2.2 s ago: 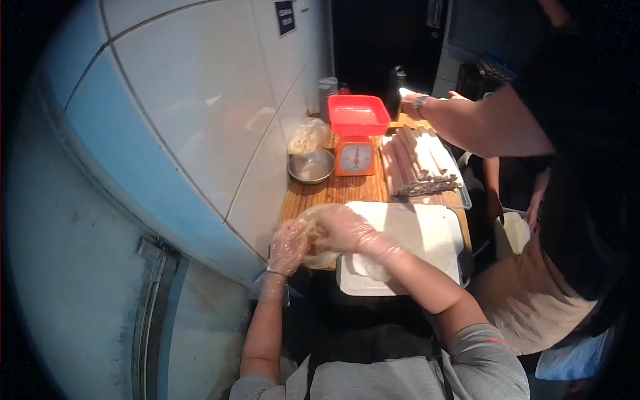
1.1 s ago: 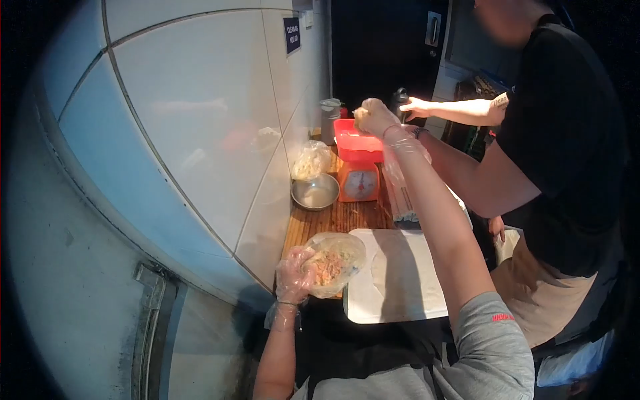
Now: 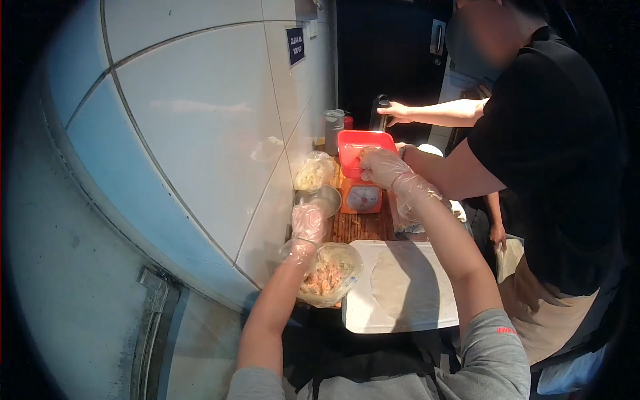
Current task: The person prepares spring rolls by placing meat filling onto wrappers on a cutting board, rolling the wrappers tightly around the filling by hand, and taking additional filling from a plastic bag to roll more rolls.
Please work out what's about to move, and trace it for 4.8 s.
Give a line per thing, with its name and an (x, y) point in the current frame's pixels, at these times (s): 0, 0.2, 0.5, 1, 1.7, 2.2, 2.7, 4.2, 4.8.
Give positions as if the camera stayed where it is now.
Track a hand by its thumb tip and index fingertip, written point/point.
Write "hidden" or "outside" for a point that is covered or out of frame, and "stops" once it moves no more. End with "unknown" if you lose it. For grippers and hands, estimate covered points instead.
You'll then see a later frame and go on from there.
portion of meat filling: (366, 155) (363, 162) (364, 175) (360, 178) (371, 176) stops
left hand: (322, 220)/(320, 221) (320, 229)/(316, 228) (317, 246)/(315, 242) (307, 265)/(305, 254) (312, 287)/(310, 282) (307, 295)/(307, 282) (310, 300)/(308, 281) (311, 297)/(304, 280) (311, 288)/(307, 275)
right hand: (365, 178)/(366, 172) (362, 184)/(363, 179) (364, 206)/(364, 199) (371, 204)/(365, 198) (309, 293)/(309, 291) (317, 289)/(319, 285) (375, 159)/(360, 147) (353, 246)/(343, 239) (328, 274)/(324, 271)

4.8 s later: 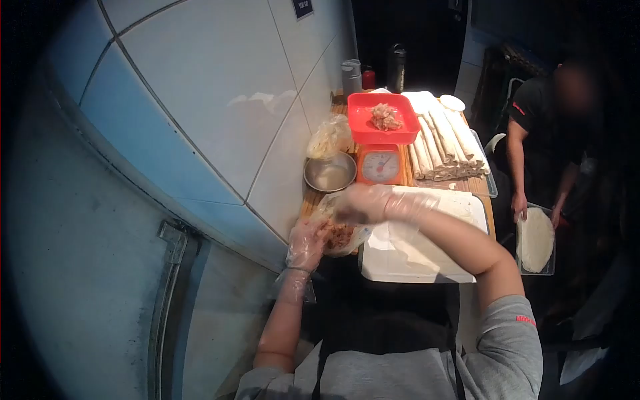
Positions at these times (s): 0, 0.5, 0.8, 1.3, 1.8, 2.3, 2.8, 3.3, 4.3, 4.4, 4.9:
portion of meat filling: (385, 117) (385, 117) (384, 117) (383, 116) (374, 101) (452, 209) (445, 232) (447, 236) (439, 238) stops
left hand: (327, 234)/(323, 221) (326, 231)/(326, 218) (323, 222)/(322, 215) (315, 205)/(315, 195) (295, 254)/(293, 241) (396, 243)/(402, 229) (452, 249)/(453, 226) (450, 248)/(444, 230) (432, 243)/(433, 228) (432, 246)/(436, 229) (436, 249)/(433, 236)
right hand: (343, 217)/(340, 214) (330, 251)/(333, 251) (349, 130)/(342, 129) (375, 122)/(375, 103) (377, 105)/(371, 107) (448, 208)/(441, 200) (440, 241)/(441, 225) (447, 239)/(449, 231) (440, 244)/(445, 233) (437, 248)/(439, 234) (430, 247)/(430, 234)

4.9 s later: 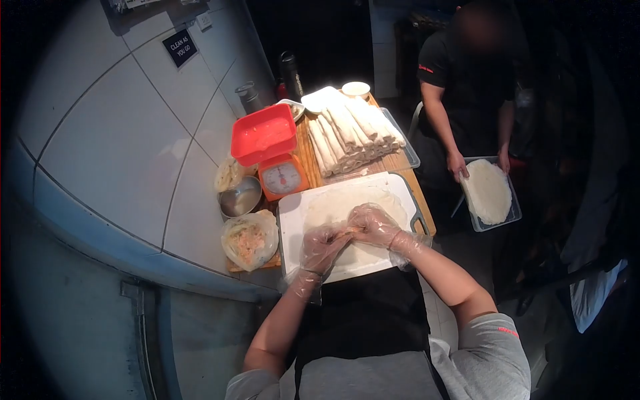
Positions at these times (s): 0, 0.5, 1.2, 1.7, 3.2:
portion of meat filling: (349, 232) (340, 237) (333, 239) (343, 237) (339, 241)
left hand: (351, 241)/(346, 230) (340, 253)/(329, 229) (335, 252)/(329, 233) (344, 250)/(336, 235) (342, 252)/(332, 230)
right hand: (351, 240)/(347, 227) (350, 242)/(346, 229) (339, 244)/(337, 235) (348, 244)/(344, 233) (349, 241)/(346, 233)

